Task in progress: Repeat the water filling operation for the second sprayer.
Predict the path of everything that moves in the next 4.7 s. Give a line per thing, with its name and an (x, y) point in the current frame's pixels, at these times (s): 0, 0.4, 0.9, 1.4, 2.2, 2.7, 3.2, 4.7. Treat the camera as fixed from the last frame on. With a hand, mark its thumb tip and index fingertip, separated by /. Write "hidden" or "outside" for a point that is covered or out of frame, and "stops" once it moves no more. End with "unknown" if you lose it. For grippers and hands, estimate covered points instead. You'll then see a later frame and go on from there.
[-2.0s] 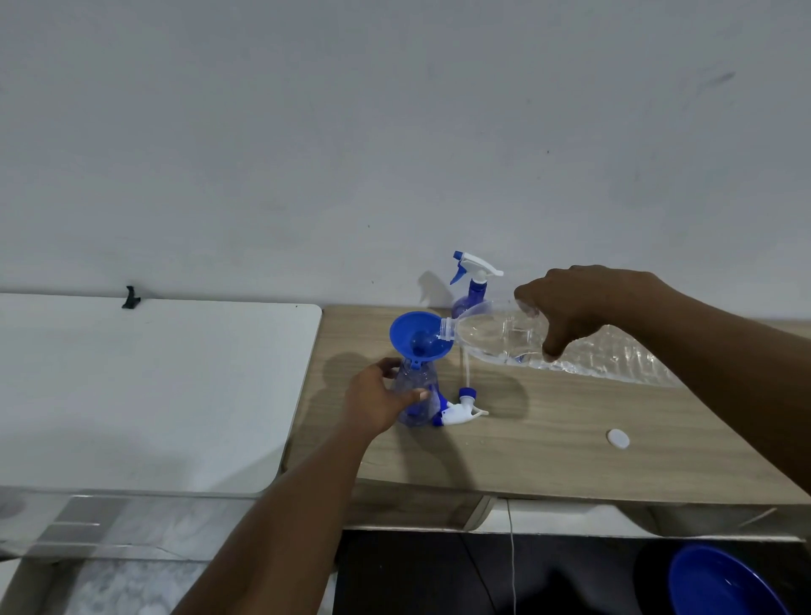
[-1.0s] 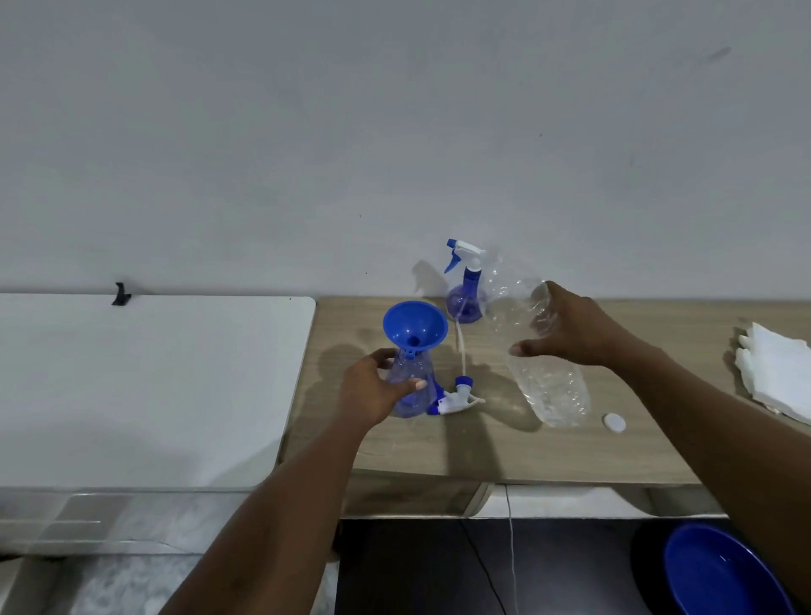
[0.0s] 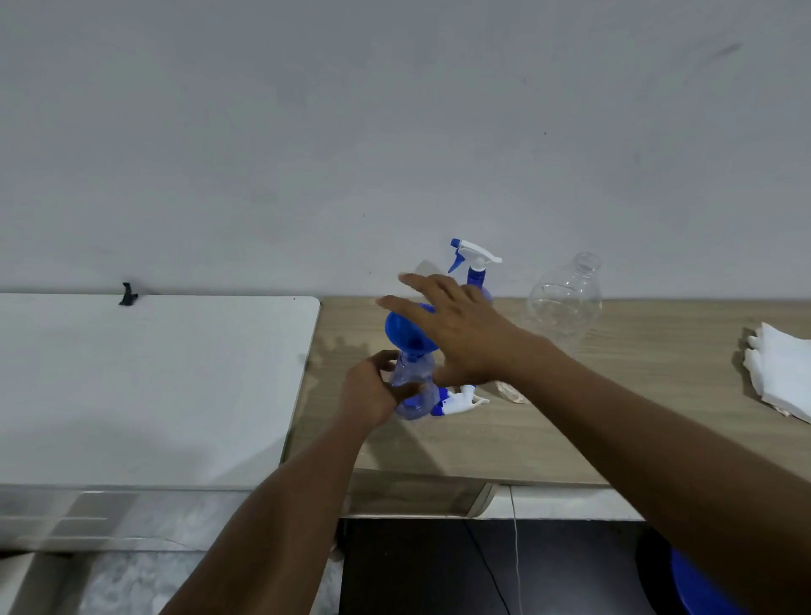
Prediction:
blue plastic funnel: (407, 332) (417, 315) (432, 338) (423, 356) stops
tall translucent blue spray bottle: (414, 387) (403, 383) (394, 379) (393, 379) (410, 387) (413, 387) (415, 389) (418, 393)
white and blue trigger spray head with tube: (459, 401) (459, 401) (459, 401) (443, 408) (462, 299) (429, 217) (402, 314) (407, 324)
left hand: (430, 385)/(406, 364) (414, 385)/(391, 360) (405, 385)/(384, 355) (403, 383)/(380, 354) (419, 391)/(398, 364) (428, 393)/(403, 363) stops
right hand: (421, 374)/(385, 295) (427, 344)/(409, 289) (418, 349)/(446, 339) (427, 383)/(441, 363) (478, 285)/(470, 301) (448, 194)/(433, 214) (390, 319)/(399, 317) (406, 354)/(413, 323)

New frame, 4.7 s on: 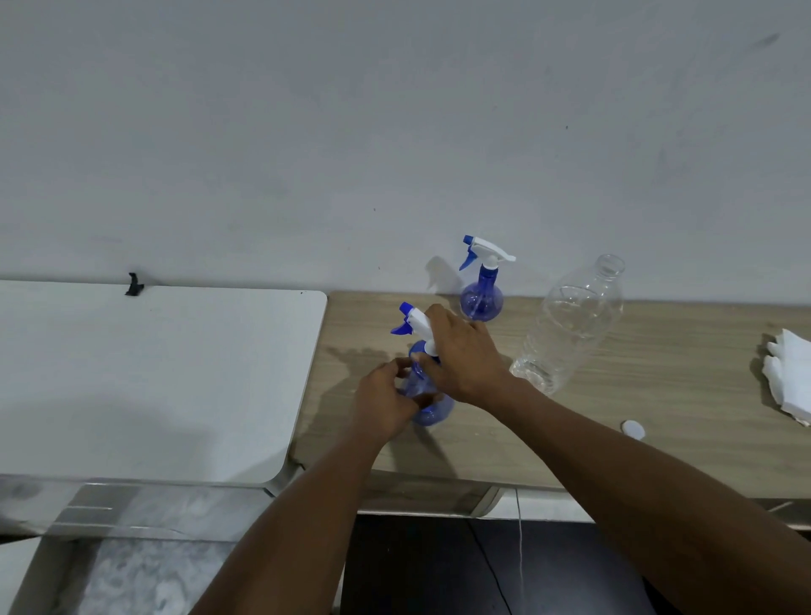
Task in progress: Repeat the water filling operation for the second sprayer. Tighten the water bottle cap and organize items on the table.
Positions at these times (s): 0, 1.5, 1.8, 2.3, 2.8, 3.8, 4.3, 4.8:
clear plastic water bottle: (568, 327) (568, 327) (568, 327) (568, 327) (568, 327) (568, 327) (573, 326) (601, 334)
tall translucent blue spray bottle: (427, 393) (551, 469) (551, 467) (461, 396) (408, 284) (406, 294) stops
white and blue trigger spray head with tube: (418, 323) (458, 392) (461, 390) (445, 302) (400, 229) (400, 236) stops
white bottle cap: (632, 430) (632, 430) (632, 430) (632, 430) (632, 430) (632, 430) (634, 425) (663, 344)
left hand: (438, 396)/(415, 363) (334, 409)/(342, 387) (339, 407)/(349, 384) (335, 387)/(346, 362) (338, 363)/(346, 338) (407, 372)/(418, 350) (580, 387)/(534, 326) (612, 373)/(558, 333)
right hand: (417, 354)/(424, 322) (446, 403)/(463, 418) (449, 404)/(468, 416) (444, 314)/(458, 320) (418, 240)/(411, 239) (461, 339)/(458, 328) (634, 434)/(625, 408) (661, 338)/(653, 346)

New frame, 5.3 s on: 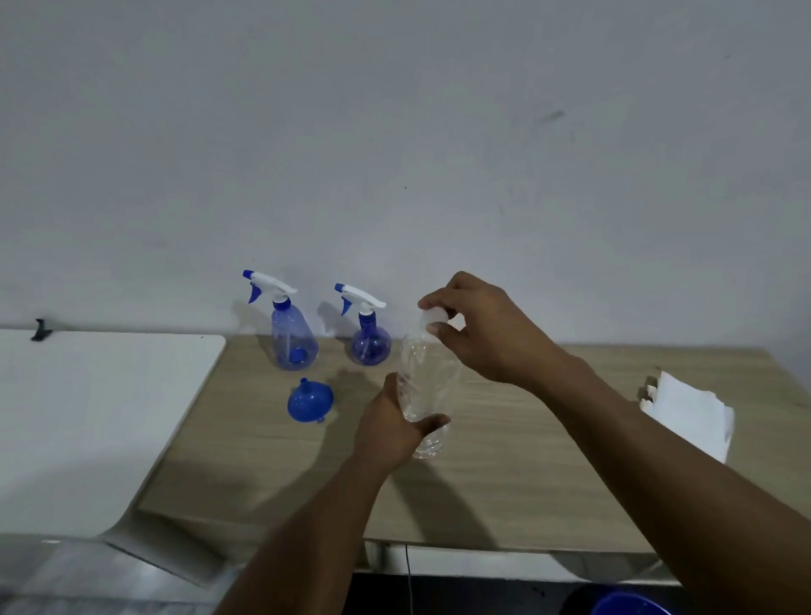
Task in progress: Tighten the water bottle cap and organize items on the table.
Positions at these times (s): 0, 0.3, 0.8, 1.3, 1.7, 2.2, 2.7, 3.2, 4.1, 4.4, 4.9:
clear plastic water bottle: (428, 378) (427, 375) (428, 378) (415, 374) (416, 377) (431, 378) (482, 296) (492, 305) stops
blue plastic funnel: (309, 401) (309, 401) (309, 401) (309, 401) (309, 401) (332, 413) (416, 357) stops
white bottle cap: (433, 317) (430, 315) (422, 315) (414, 319) (431, 323) (446, 315) (494, 225) (507, 244) stops
left hand: (454, 416)/(411, 376) (449, 415)/(410, 375) (446, 414)/(416, 376) (441, 417)/(418, 377) (382, 417)/(379, 365) (313, 397)/(319, 391) (402, 344)/(406, 340) (415, 341)/(417, 335) (531, 437)/(529, 432) (627, 443)/(612, 438) (665, 438)/(646, 432)
right hand: (429, 323)/(420, 303) (409, 319)/(448, 308) (406, 317)/(421, 310) (402, 311)/(429, 319) (392, 379)/(458, 340) (409, 390)/(458, 366) (463, 307)/(507, 281) (475, 316)/(512, 292) (670, 482)/(682, 486) (741, 471)/(749, 475) (761, 449)/(751, 449)

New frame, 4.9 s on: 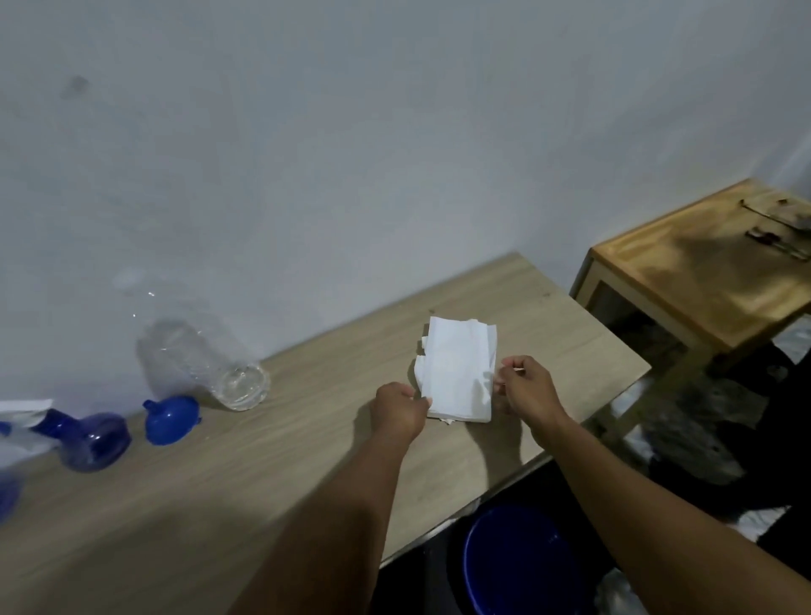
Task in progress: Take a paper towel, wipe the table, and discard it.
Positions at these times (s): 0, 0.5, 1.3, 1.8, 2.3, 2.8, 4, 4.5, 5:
white paper towel sheet: (459, 368) (451, 366) (444, 331) (358, 345) (252, 469) (110, 553) outside outside outside
left hand: (430, 396)/(417, 396) (422, 375)/(423, 382) (402, 311)/(402, 309) (310, 343)/(320, 339) (208, 428)/(194, 435) (1, 544)/(30, 520) outside outside outside
right hand: (505, 368)/(499, 370) (483, 355)/(479, 365) (483, 326)/(467, 348) (457, 336)/(463, 355) (321, 392)/(329, 374) (140, 494)/(140, 477) outside (4, 604)/(2, 584) outside

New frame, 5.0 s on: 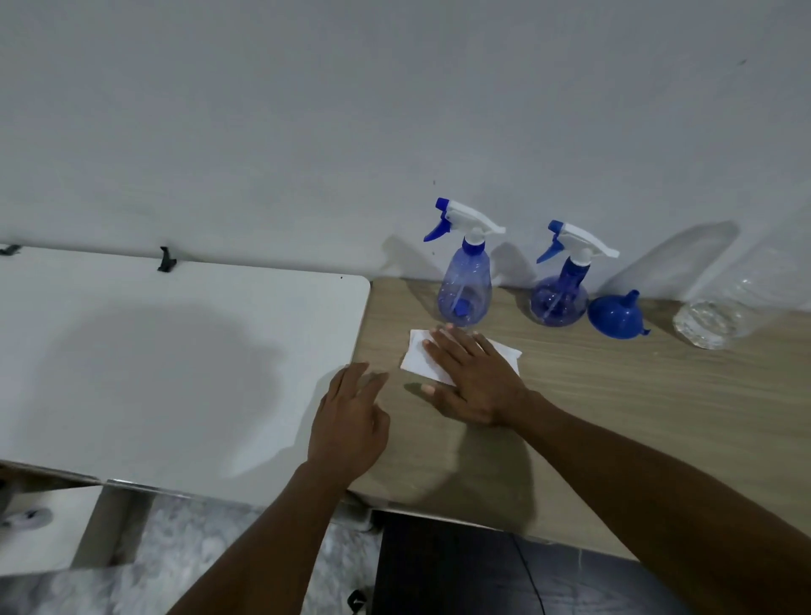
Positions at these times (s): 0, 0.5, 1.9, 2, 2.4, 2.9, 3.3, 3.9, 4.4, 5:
white paper towel sheet: (459, 358) (593, 366) (647, 457) (579, 442) (428, 415) (367, 429) (469, 461) outside outside (441, 459)
left hand: (378, 413)/(381, 378) (486, 416)/(490, 397) (475, 472)/(475, 450) (425, 465)/(426, 442) (323, 458)/(323, 437) (331, 467)/(330, 448) (408, 505)/(410, 488) (689, 522)/(688, 505) (618, 529)/(620, 510) (365, 516)/(364, 500)
right hand: (426, 384)/(427, 337) (558, 372)/(562, 338) (597, 437)/(637, 422) (528, 424)/(569, 404) (372, 413)/(409, 372) (345, 467)/(356, 414) (465, 518)/(464, 454) outside (755, 524)/outside (387, 486)/(444, 451)

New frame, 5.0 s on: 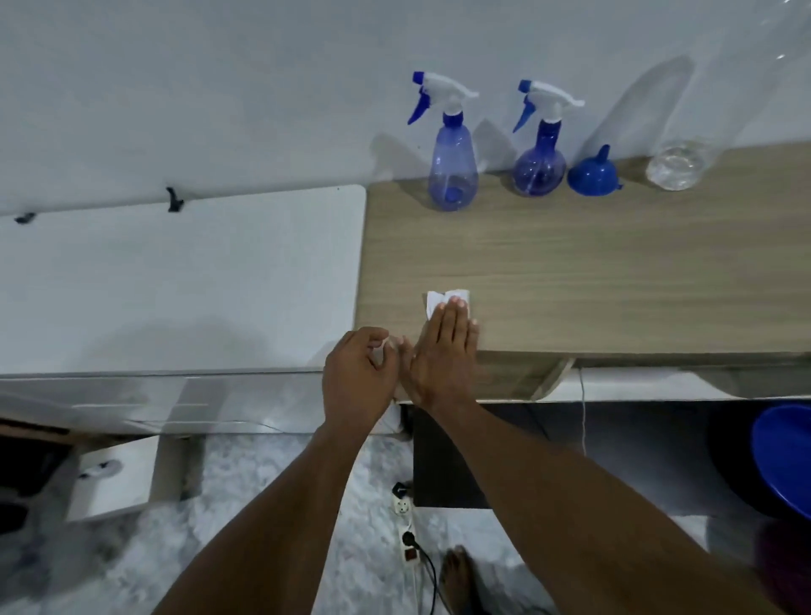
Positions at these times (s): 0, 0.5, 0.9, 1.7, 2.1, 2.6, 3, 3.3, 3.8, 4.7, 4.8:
white paper towel sheet: (447, 308) (419, 376) (562, 370) outside outside outside outside outside outside outside outside
left hand: (390, 344)/(388, 336) (366, 358)/(367, 344) (458, 336)/(465, 324) outside outside outside outside outside outside outside outside
right hand: (405, 334)/(449, 304) (428, 370)/(425, 366) (567, 346)/(570, 359) outside outside outside outside outside outside outside outside

